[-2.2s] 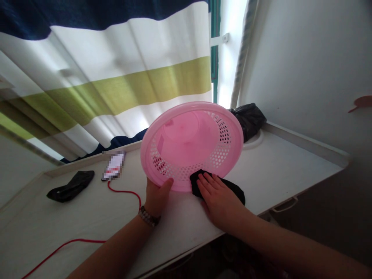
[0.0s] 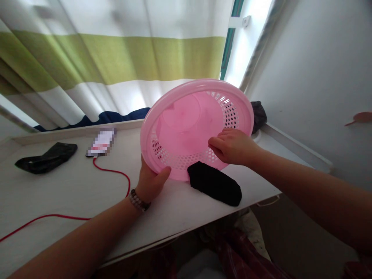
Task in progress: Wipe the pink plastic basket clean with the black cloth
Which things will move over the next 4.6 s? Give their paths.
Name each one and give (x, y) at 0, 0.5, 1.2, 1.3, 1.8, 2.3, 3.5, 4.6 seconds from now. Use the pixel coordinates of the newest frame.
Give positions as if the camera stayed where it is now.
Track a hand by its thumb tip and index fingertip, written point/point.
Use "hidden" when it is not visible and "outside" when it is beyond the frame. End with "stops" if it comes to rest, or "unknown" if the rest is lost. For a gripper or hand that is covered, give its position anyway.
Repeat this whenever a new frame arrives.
pink plastic basket: (196, 129) (197, 128) (186, 129) (186, 129) (184, 128) (184, 128) (192, 128) (196, 129)
black cloth: (214, 184) (214, 184) (214, 184) (214, 184) (214, 184) (214, 184) (196, 176) (176, 174)
left hand: (170, 167)/(153, 143) (170, 167)/(155, 145) (171, 167)/(162, 149) unknown
right hand: (214, 148)/(213, 148) (233, 163)/(229, 159) (258, 165)/(259, 168) (255, 167)/(256, 170) (254, 170)/(255, 171) (246, 176)/(254, 174) (207, 189)/(195, 174) (185, 186)/(178, 174)

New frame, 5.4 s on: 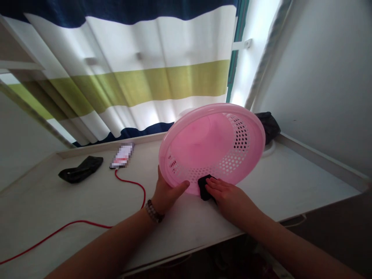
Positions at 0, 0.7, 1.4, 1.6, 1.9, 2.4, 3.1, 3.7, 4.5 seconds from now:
pink plastic basket: (212, 147) (211, 148) (218, 146) (221, 145) (221, 144) (222, 145) (212, 143) (211, 141) (211, 140)
black cloth: (204, 187) (211, 183) (211, 186) (209, 187) (189, 193) (213, 189) (213, 188) (191, 191) (214, 204)
left hand: (187, 182)/(171, 158) (184, 179)/(178, 162) (183, 180)/(178, 163) (183, 180)/(174, 159) (182, 180)/(172, 160) (182, 180)/(173, 159) (183, 179)/(181, 166) (183, 177)/(178, 163) (183, 178)/(178, 163)
right hand: (217, 195)/(204, 186) (223, 189)/(212, 182) (223, 192)/(212, 187) (221, 193)/(210, 190) (199, 195)/(189, 189) (226, 197)/(213, 191) (223, 197)/(214, 190) (200, 201)/(192, 190) (210, 184)/(205, 177)

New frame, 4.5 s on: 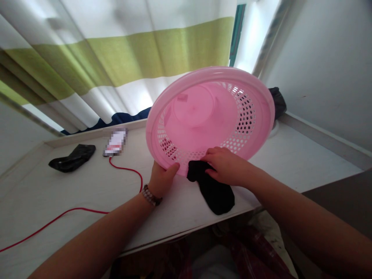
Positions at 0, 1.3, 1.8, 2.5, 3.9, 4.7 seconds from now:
black cloth: (212, 188) (205, 192) (205, 192) (205, 192) (191, 175) (198, 170)
right hand: (208, 168)/(203, 162) (209, 158)/(205, 158) (210, 157)/(210, 162) (225, 161)/(223, 180) (203, 199)/(191, 177) (208, 188)/(199, 171)

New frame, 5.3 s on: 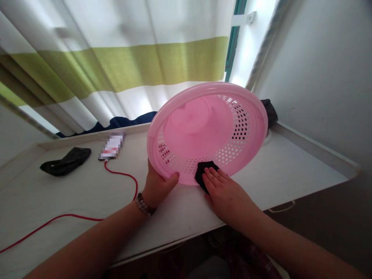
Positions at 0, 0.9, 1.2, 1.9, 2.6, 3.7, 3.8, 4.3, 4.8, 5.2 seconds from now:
pink plastic basket: (206, 133) (204, 134) (204, 135) (205, 134) (210, 136) (213, 136) (213, 137) (214, 137) stops
black cloth: (203, 174) (205, 169) (193, 172) (203, 171) (208, 174) (186, 176) (186, 176) (194, 177) (195, 178) (197, 179)
right hand: (207, 193)/(202, 175) (214, 183)/(205, 172) (199, 187)/(191, 177) (210, 186)/(201, 177) (218, 187)/(206, 180) (196, 192)/(184, 182) (196, 192)/(184, 182) (204, 190)/(192, 182) (205, 192)/(193, 184) (207, 193)/(194, 185)

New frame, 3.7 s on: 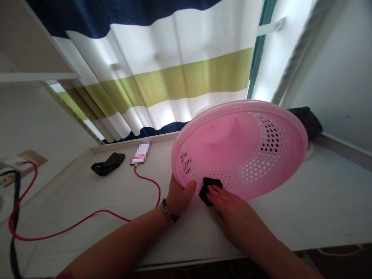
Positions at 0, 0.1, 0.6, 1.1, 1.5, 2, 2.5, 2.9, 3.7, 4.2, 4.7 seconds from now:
pink plastic basket: (238, 150) (238, 150) (240, 150) (242, 150) (242, 151) (241, 152) (236, 153) (225, 154) (226, 152) stops
black cloth: (208, 189) (207, 189) (216, 191) (216, 192) (218, 194) (221, 193) (216, 193) (219, 193) (219, 192) (229, 193) (214, 192)
left hand: (195, 181)/(185, 161) (195, 181)/(185, 160) (195, 180)/(185, 160) (194, 182)/(183, 158) (194, 181)/(183, 159) (194, 182)/(183, 159) (195, 181)/(184, 160) (197, 181)/(187, 161) (205, 185)/(197, 163) (202, 184)/(195, 163) (202, 184)/(195, 165)
right hand: (218, 208)/(205, 195) (219, 208)/(206, 195) (227, 207)/(214, 196) (228, 210)/(215, 199) (231, 212)/(216, 200) (236, 211)/(221, 199) (228, 210)/(215, 199) (230, 211)/(218, 201) (232, 211)/(217, 201) (238, 213)/(225, 201) (224, 210)/(212, 199)

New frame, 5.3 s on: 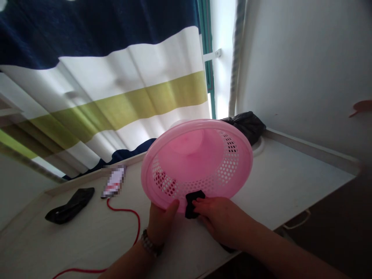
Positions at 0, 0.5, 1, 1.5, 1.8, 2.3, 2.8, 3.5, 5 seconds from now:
pink plastic basket: (196, 165) (201, 160) (206, 156) (209, 155) (206, 154) (204, 153) (203, 153) stops
black cloth: (193, 203) (206, 200) (191, 207) (202, 205) (198, 205) (206, 201) (198, 206) (195, 208) (198, 210)
left hand: (177, 199)/(169, 182) (177, 199)/(168, 181) (174, 201)/(164, 182) (176, 201)/(160, 180) (177, 202)/(165, 181) stops
right hand: (202, 217)/(192, 211) (217, 214)/(206, 207) (202, 219)/(190, 212) (214, 217)/(202, 211) (209, 218)/(198, 210) (215, 214)/(207, 208) (209, 220)/(199, 213) (205, 223)/(196, 216) (208, 224)/(199, 217)

